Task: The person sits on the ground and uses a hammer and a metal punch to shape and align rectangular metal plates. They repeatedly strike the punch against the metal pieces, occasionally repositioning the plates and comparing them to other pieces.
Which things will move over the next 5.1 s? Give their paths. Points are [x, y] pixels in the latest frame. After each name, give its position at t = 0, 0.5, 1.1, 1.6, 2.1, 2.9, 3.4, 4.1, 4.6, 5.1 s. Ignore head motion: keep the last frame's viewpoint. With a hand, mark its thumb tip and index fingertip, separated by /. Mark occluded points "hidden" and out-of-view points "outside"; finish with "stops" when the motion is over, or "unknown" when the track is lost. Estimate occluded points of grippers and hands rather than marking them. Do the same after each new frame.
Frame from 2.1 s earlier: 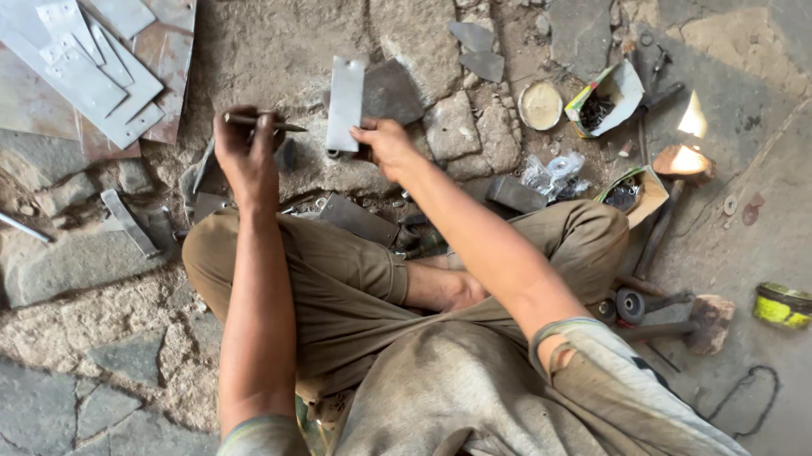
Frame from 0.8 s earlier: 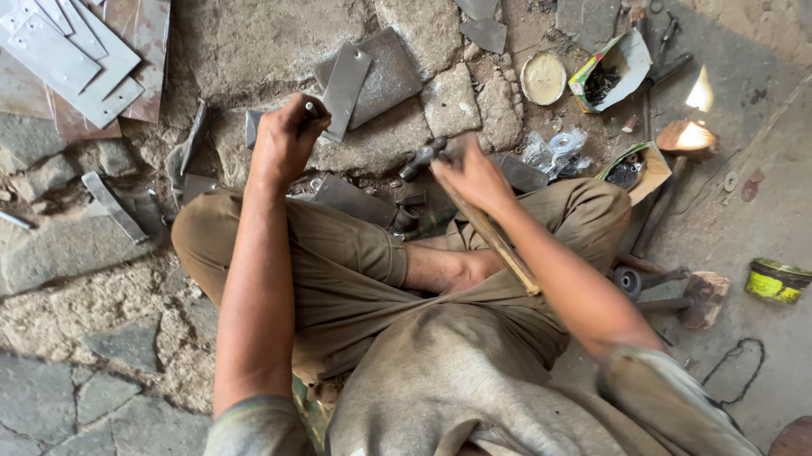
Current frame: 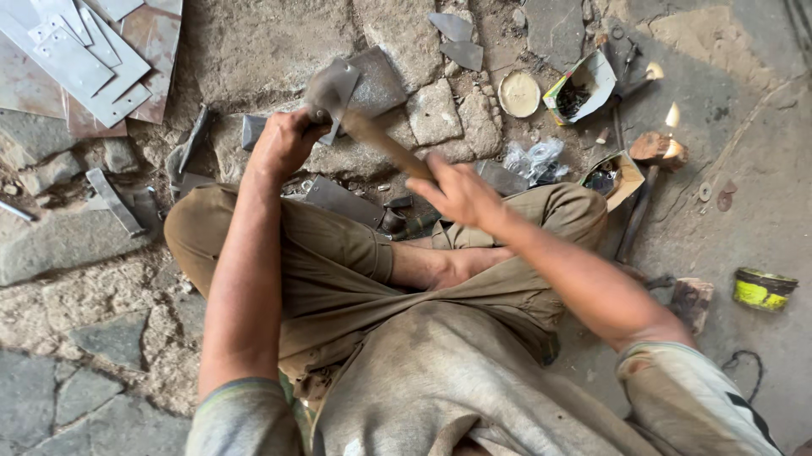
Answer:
wooden-handled ball-peen hammer: [387, 146] [407, 139] [471, 188] [461, 130] [412, 93] [519, 42] [404, 121] outside outside [409, 86]
metal punch: [315, 117] [314, 120] [381, 211] stops
rectangular metal plate with holes: [340, 101] [340, 101] [329, 97] [319, 140] [332, 143] [335, 141] [330, 135] [311, 86] stops
left hand: [326, 126]/[325, 119] [323, 130]/[322, 124] [328, 115]/[305, 103] [312, 135]/[300, 130] [331, 139]/[283, 126] [334, 137]/[289, 128] [324, 127]/[289, 113] [316, 92]/[303, 98] [319, 93]/[298, 96] [317, 90]/[298, 91]
right hand: [402, 175]/[418, 171] [412, 181]/[426, 183] [458, 199]/[448, 223] [461, 188]/[462, 201] [430, 154]/[435, 166] [466, 135]/[456, 133] [420, 170]/[429, 181] [475, 130]/[459, 143] [491, 132]/[477, 123] [436, 163]/[436, 168]

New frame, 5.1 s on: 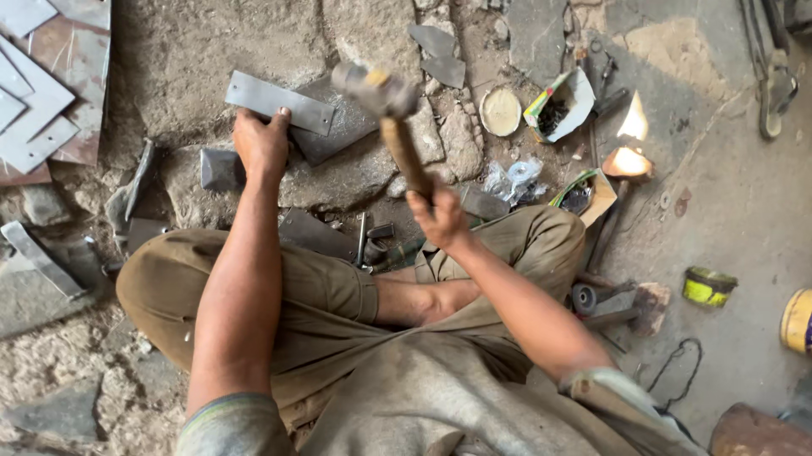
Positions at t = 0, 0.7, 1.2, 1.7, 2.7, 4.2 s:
wooden-handled ball-peen hammer: [401, 142] [475, 223] [489, 191] [489, 191] [489, 191] [407, 185]
metal punch: [362, 239] [362, 239] [362, 239] [362, 239] [312, 196] [336, 158]
rectangular metal plate with holes: [280, 103] [345, 174] [327, 195] [399, 121] [333, 124] [332, 110]
left hand: [286, 107]/[264, 106] [344, 168]/[345, 154] [338, 175]/[342, 168] [273, 165]/[255, 141] [320, 192]/[315, 191] [342, 158]/[332, 153]
right hand: [420, 193]/[419, 194] [436, 193]/[454, 143] [362, 189]/[366, 171] [401, 159]/[399, 154] [336, 156]/[340, 153] [422, 230]/[433, 189]

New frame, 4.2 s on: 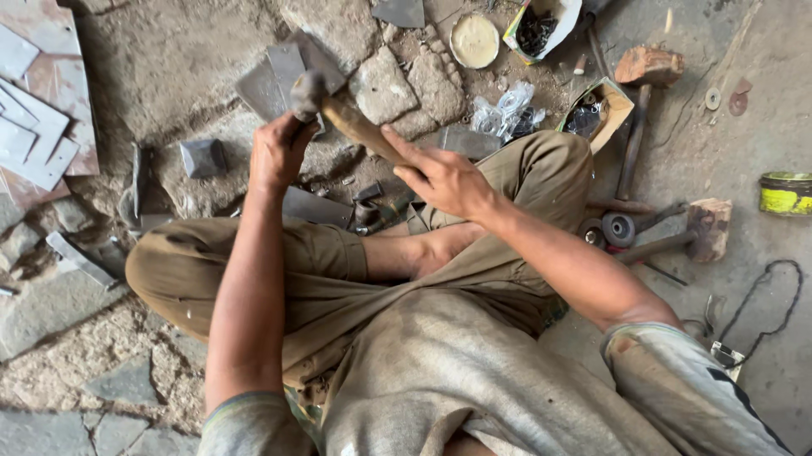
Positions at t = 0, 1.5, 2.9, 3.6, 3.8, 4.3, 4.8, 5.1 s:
wooden-handled ball-peen hammer: [362, 130] [343, 117] [430, 119] [430, 119] [423, 121] [479, 118] stops
metal punch: [299, 123] [236, 88] [195, 129] hidden hidden hidden hidden hidden
rectangular metal plate with holes: [292, 79] [255, 81] [218, 104] [368, 7] stops
rectangular metal plate with holes: [317, 209] [317, 209] [298, 204] [331, 32] [331, 32] [331, 32] [331, 32] hidden
left hand: [315, 125]/[303, 122] [274, 90]/[224, 97] [223, 105]/[215, 110] [299, 88]/[282, 78] [157, 213]/[158, 197] [247, 325]/[245, 315] [264, 321]/[259, 309] [263, 329]/[256, 315]
right hand: [399, 177]/[394, 130] [363, 147]/[344, 113] [313, 213]/[325, 195] [424, 116]/[451, 78] [448, 168]/[458, 150] [547, 82]/[555, 59] [647, 141]/[653, 110] [641, 201]/[648, 167]

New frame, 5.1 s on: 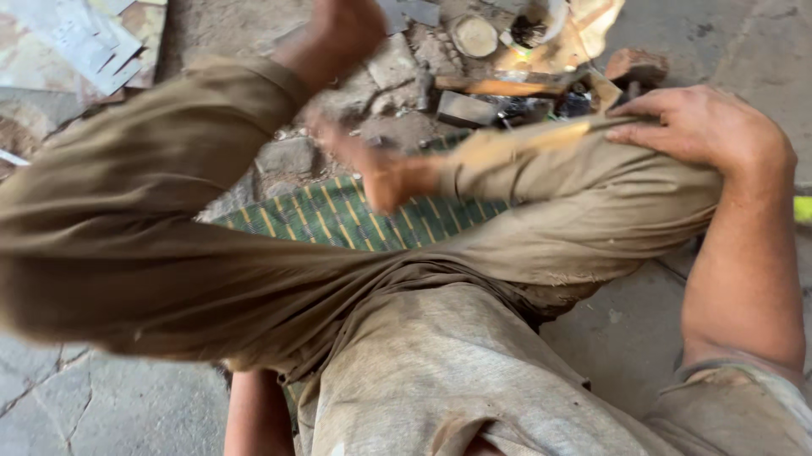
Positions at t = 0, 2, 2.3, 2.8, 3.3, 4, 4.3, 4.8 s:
rectangular metal plate with holes: hidden [362, 29] [345, 43] [341, 34] [322, 66] [325, 94] stops
small metal plate with holes: hidden hidden [349, 55] [344, 33] [344, 99] [350, 112] [354, 110] [359, 110]
wide bent metal plate: hidden [125, 76] [244, 122] [236, 96] [238, 86] [309, 93] [309, 94] [312, 88]
left hand: [254, 292]/[251, 279] [168, 100]/[95, 51] [264, 149]/[213, 98] [264, 120]/[209, 78] [269, 115]/[207, 68] [315, 124]/[294, 66] [323, 126]/[295, 69] [327, 117]/[298, 62]
right hand: [619, 135]/[626, 113] [360, 64]/[383, 45] [354, 70]/[354, 60] [332, 46]/[349, 30] [342, 88]/[341, 80] [358, 123]/[350, 93] [363, 124]/[352, 92] [367, 125]/[355, 94]

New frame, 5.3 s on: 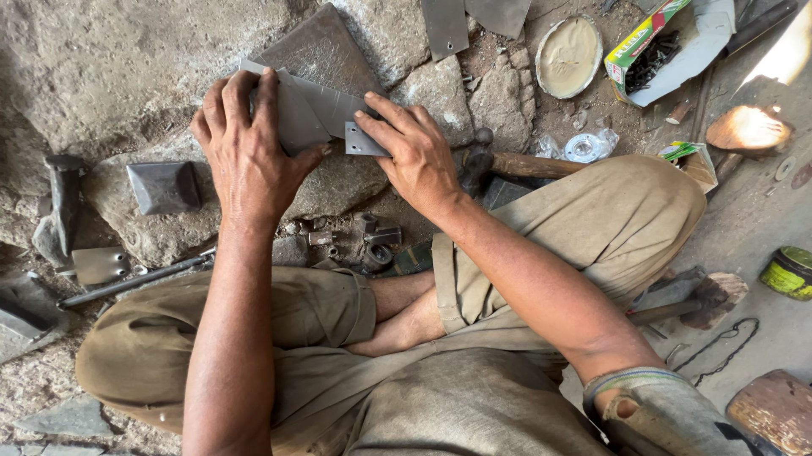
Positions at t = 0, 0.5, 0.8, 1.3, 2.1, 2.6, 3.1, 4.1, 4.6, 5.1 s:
rectangular metal plate with holes: [320, 101] [318, 101] [317, 102] [327, 106] [309, 93] [339, 103] [300, 107] [312, 83] stops
small metal plate with holes: [367, 139] [366, 139] [367, 139] [396, 111] [324, 65] [391, 132] [338, 80] [450, 170] [420, 185] [423, 183]
wide bent metal plate: [298, 118] [298, 115] [298, 116] [301, 113] [307, 107] [304, 105] [190, 99] [287, 110] [284, 113] [280, 119]
left hand: [322, 155]/[266, 73] [321, 158]/[267, 73] [319, 157]/[267, 72] [319, 152]/[266, 68] [323, 142]/[272, 65] [324, 138]/[270, 59] [237, 148]/[137, 65] [313, 162]/[259, 71] [312, 165]/[253, 77] [305, 169]/[249, 89]
right hand: [376, 156]/[361, 118] [378, 158]/[360, 118] [379, 156]/[362, 118] [394, 112]/[392, 105] [328, 75]/[333, 62] [397, 161]/[395, 129] [374, 51]/[317, 54] [431, 183]/[432, 167] [406, 196]/[409, 175] [412, 191]/[420, 174]

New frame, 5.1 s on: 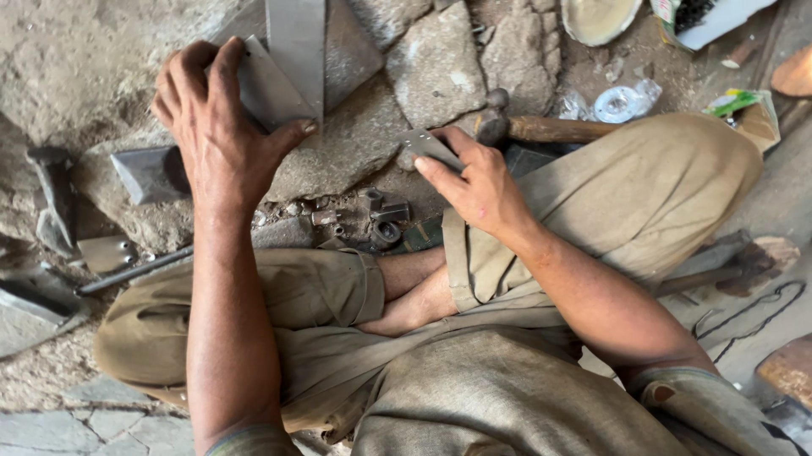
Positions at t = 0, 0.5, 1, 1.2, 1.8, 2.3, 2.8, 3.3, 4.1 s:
small metal plate with holes: [433, 151] [423, 152] [417, 156] [415, 153] [413, 149] [345, 39] [305, 24] [369, 99] outside
wide bent metal plate: [272, 86] [280, 83] [278, 81] [279, 79] [278, 78] [287, 69] [293, 64] [275, 79] [208, 87]
left hand: [305, 140]/[233, 54] [307, 125]/[235, 49] [310, 126]/[236, 48] [313, 123]/[237, 39] [315, 124]/[241, 37] [318, 112]/[250, 28] [321, 101]/[254, 21] [306, 117]/[220, 40] [266, 116]/[146, 59]
right hand: [420, 161]/[429, 140] [411, 165]/[419, 144] [406, 167]/[415, 146] [405, 168]/[414, 146] [408, 162]/[420, 148] [353, 59]/[356, 50] [329, 63]/[330, 36] [372, 119]/[375, 94] outside

